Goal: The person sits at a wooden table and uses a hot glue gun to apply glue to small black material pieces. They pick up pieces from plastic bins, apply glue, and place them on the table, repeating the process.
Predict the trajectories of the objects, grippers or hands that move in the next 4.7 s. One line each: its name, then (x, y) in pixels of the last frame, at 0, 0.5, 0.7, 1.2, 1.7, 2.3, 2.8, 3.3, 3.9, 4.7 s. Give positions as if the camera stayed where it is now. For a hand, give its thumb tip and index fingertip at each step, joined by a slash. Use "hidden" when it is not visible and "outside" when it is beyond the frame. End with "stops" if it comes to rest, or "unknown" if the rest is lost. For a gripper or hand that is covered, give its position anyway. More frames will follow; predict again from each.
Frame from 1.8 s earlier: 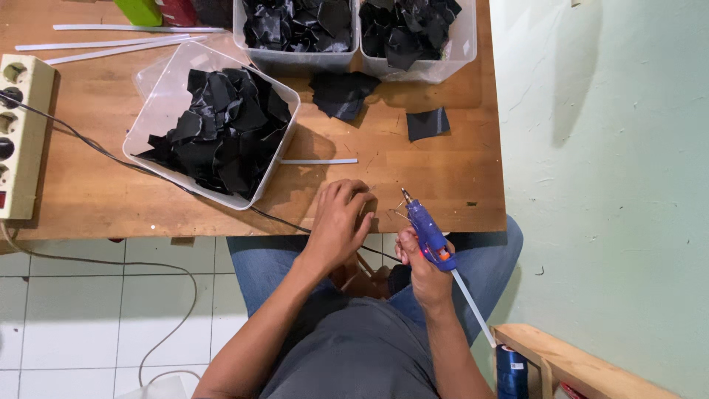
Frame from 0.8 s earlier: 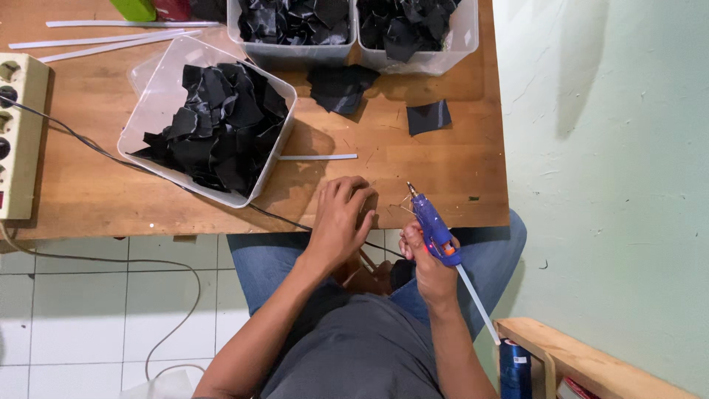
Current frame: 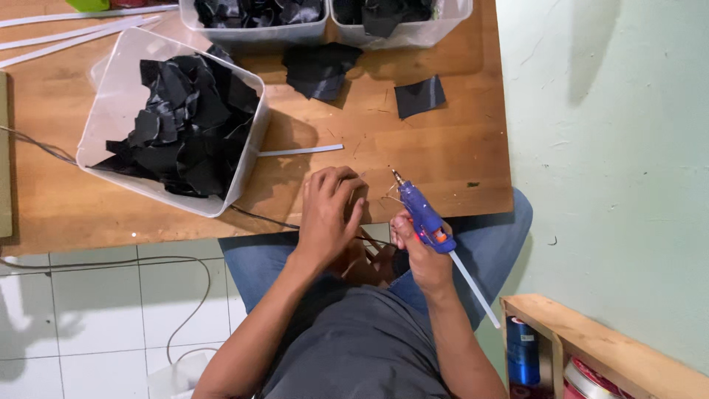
blue hot glue gun: (424, 216) (439, 211) (443, 210) (459, 211) (460, 212) (455, 214) (433, 221) (414, 269) (393, 267) (424, 223)
folded black fabric petal: hidden hidden hidden hidden hidden (233, 176) (375, 233) (350, 220) (345, 221) (349, 231)
left hand: (361, 201)/(363, 187) (360, 189)/(354, 197) (357, 187)/(349, 201) (357, 189)/(347, 203) (235, 149)/(241, 153) (221, 177)/(240, 160) (364, 244)/(367, 208) (340, 211)/(340, 199) (335, 212)/(336, 200) (342, 225)/(343, 215)
right hand: (394, 216)/(394, 220) (406, 211)/(406, 214) (411, 210)/(411, 212) (427, 209)/(428, 212) (429, 209)/(431, 211) (424, 211)/(425, 213) (395, 225)/(397, 218) (398, 279)/(397, 266) (372, 273)/(399, 275) (411, 226)/(405, 236)

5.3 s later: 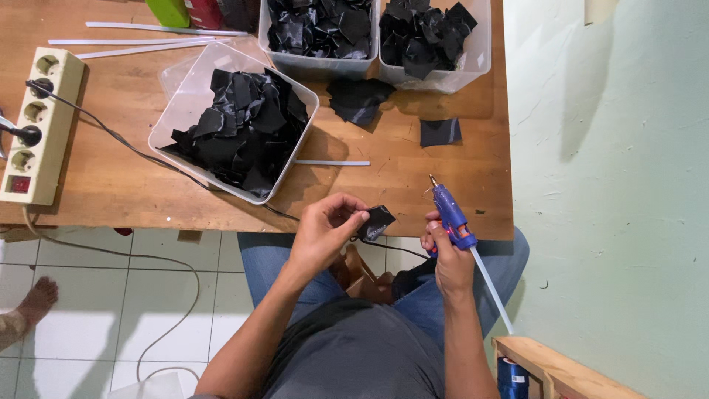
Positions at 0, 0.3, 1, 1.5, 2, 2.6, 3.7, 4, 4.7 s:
blue hot glue gun: (452, 215) (449, 215) (449, 202) stops
folded black fabric petal: (376, 222) (374, 219) (370, 215) (366, 213) (368, 190) (350, 146) (397, 97) stops
left hand: (368, 215)/(367, 209) (368, 213)/(366, 206) (363, 210)/(361, 204) (357, 205)/(356, 201) (367, 181)/(367, 173) (337, 152)/(342, 146) (399, 131)/(387, 99) (406, 115)/(394, 81) (367, 125)/(364, 101)

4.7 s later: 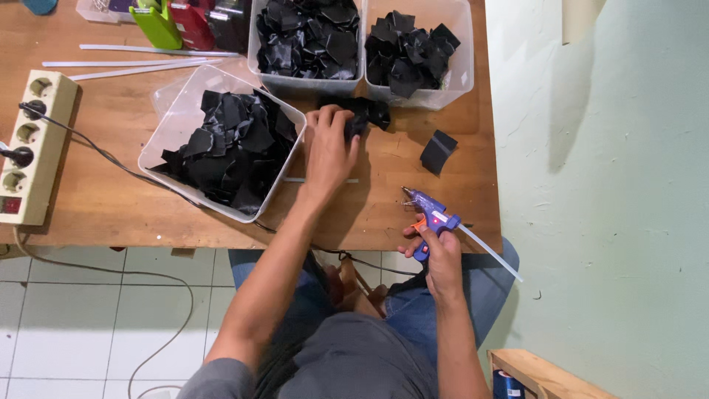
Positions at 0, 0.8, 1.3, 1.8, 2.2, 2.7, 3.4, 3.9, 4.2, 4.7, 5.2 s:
blue hot glue gun: (432, 214) (443, 214) (435, 233) (445, 259) (424, 270) (436, 237) (473, 194) (503, 179) (518, 188) (508, 204) (543, 198)
black satin fabric piece: hidden (365, 179) (384, 255) (367, 229) (358, 224) (374, 232) (426, 187) (452, 172) (458, 177) (454, 185) (468, 182)
left hand: (355, 141)/(351, 118) (353, 176)/(361, 177) (370, 252)/(383, 232) (371, 232)/(373, 225) (366, 230)/(364, 220) (387, 232)/(382, 227) (433, 178)/(438, 181) (458, 163)/(457, 169) (463, 158)/(459, 177) (464, 168)/(463, 184) (478, 182)/(478, 185)
right hand: (421, 226)/(417, 217) (429, 227)/(426, 215) (396, 252)/(412, 237) (432, 261)/(422, 258) (412, 269)/(418, 281) (404, 257)/(406, 237) (438, 194)/(444, 188) (466, 172)/(473, 169) (482, 175)/(482, 170) (489, 181)/(482, 181) (511, 187)/(501, 176)

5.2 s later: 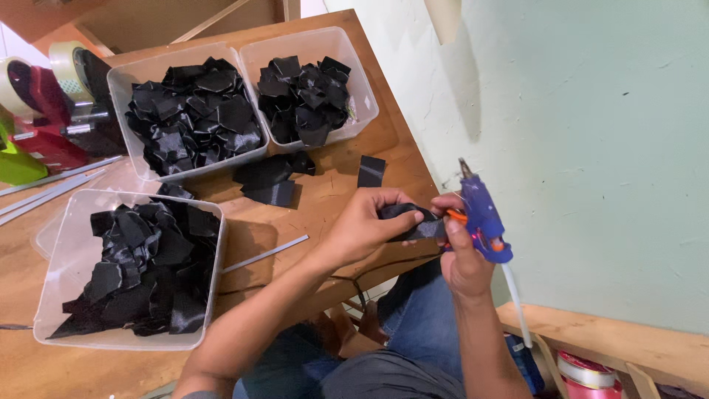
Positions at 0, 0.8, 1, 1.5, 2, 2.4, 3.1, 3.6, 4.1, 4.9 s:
blue hot glue gun: (483, 217) (466, 215) (461, 233) (443, 230) (476, 206) (471, 213) (474, 226) (464, 211) (461, 223) (438, 244)
black satin fabric piece: (412, 222) (402, 236) (391, 210) (389, 208) (403, 232) (407, 237) (407, 235) (410, 236) (414, 220) (381, 171)
left hand: (421, 218)/(422, 219) (403, 215)/(406, 210) (385, 185)/(393, 184) (385, 184)/(398, 179) (406, 205)/(411, 202) (404, 211)/(411, 228) (414, 214)/(417, 222) (415, 214)/(403, 231) (410, 199)/(422, 202) (378, 172)/(375, 180)
right hand: (452, 217)/(438, 205) (434, 214)/(430, 209) (447, 235)/(432, 224) (432, 226)/(430, 235) (433, 208)/(433, 193) (428, 206)/(427, 202) (442, 220)/(428, 206) (424, 218)/(429, 213) (419, 222)/(432, 211) (428, 255)/(422, 240)

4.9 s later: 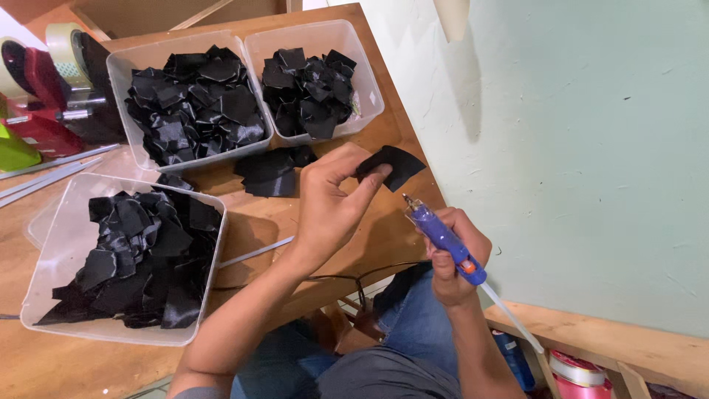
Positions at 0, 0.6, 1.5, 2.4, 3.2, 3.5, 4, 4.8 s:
blue hot glue gun: (445, 242) (450, 227) (496, 237) (496, 225) (460, 240) (464, 233) (485, 234) (488, 217)
black satin fabric piece: (392, 167) (392, 170) (435, 218) (437, 211) (417, 181) (421, 184) (425, 181) (443, 206)
left hand: (388, 168)/(385, 176) (386, 174)/(388, 176) (439, 227)/(444, 225) (451, 231)/(445, 225) (403, 189)/(410, 172) (402, 190)/(412, 184) (414, 200)/(423, 184) (427, 217)/(436, 206)
right hand: (437, 253)/(428, 237) (434, 227)/(420, 216) (446, 227)/(453, 224) (456, 221)/(461, 217) (444, 239)/(436, 234) (450, 229)/(444, 236) (431, 219)/(442, 207) (438, 211)/(446, 195)

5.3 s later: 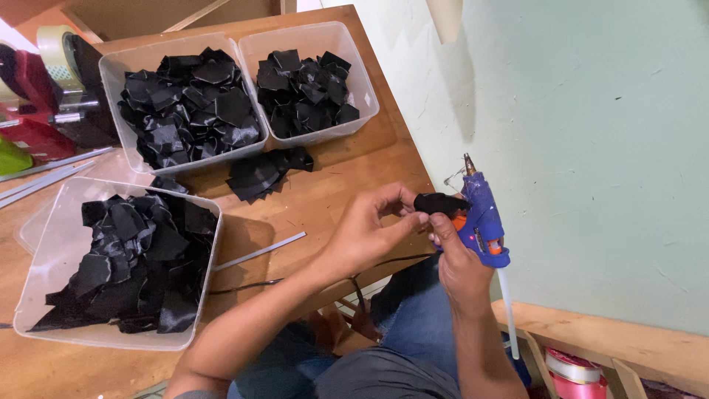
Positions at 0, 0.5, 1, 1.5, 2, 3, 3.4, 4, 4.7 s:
blue hot glue gun: (484, 218) (481, 215) (467, 210) (464, 210) (466, 210) (460, 210) (456, 210) (435, 215) (449, 213)
black satin fabric piece: (439, 205) (436, 200) (426, 200) (424, 201) (425, 201) (416, 196) (414, 196) (398, 205) (407, 199)
left hand: (424, 219)/(423, 213) (410, 200)/(417, 199) (383, 179)/(394, 190) (372, 168)/(377, 210) (371, 167)/(381, 171) (372, 167)/(380, 193) (385, 173)/(390, 185) (387, 173)/(391, 184) (358, 158)/(349, 203)
right hand: (435, 213)/(443, 207) (439, 213)/(448, 207) (428, 211)/(435, 206) (427, 212)/(433, 204) (427, 213)/(433, 203) (423, 210)/(428, 207) (422, 212)/(428, 209) (405, 216)/(411, 212) (415, 215)/(420, 212)

